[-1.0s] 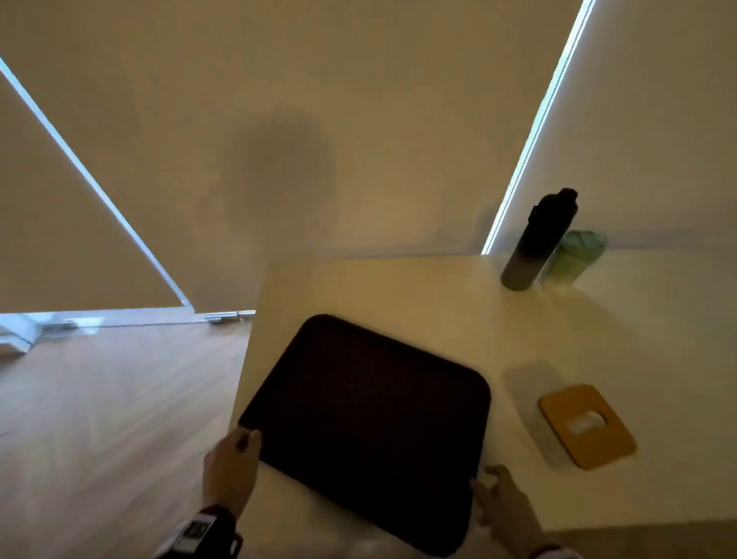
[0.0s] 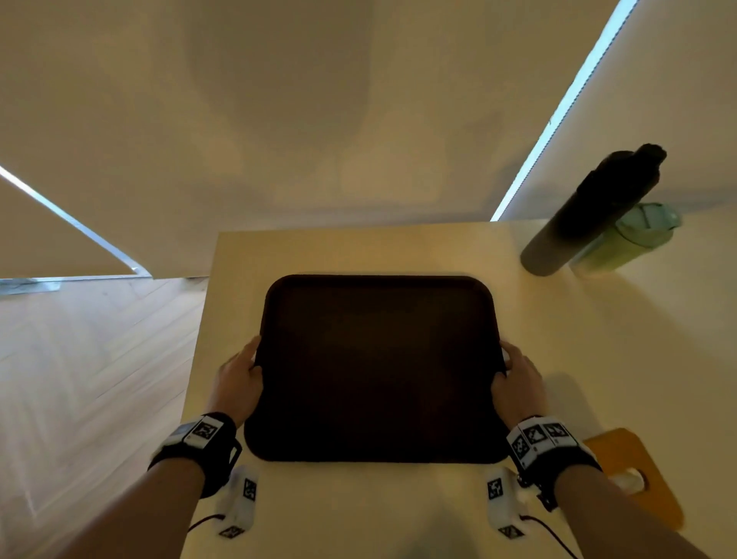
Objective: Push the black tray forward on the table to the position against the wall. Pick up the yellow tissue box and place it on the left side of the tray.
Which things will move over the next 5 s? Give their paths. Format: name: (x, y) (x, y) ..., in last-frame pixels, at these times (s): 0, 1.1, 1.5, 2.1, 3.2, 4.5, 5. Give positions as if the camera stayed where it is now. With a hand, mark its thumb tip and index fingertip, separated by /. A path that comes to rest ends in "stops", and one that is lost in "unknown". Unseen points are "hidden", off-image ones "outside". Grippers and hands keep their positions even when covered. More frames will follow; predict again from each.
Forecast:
black tray: (378, 367) (397, 293) stops
yellow tissue box: (628, 482) (628, 482) (628, 482) (628, 482) (341, 326) (236, 242) (235, 240)
left hand: (255, 366)/(260, 333) (286, 298)/(288, 272) (286, 293)/(276, 270) (539, 420)/(535, 412) (310, 309)/(317, 307) (202, 225)/(203, 225) (203, 261)/(204, 246)
right hand: (503, 375)/(500, 343) (506, 297)/(502, 269) (507, 294)/(515, 272) (680, 445)/(677, 437) (387, 314)/(382, 311) (272, 247)/(284, 249) (267, 245)/(268, 236)

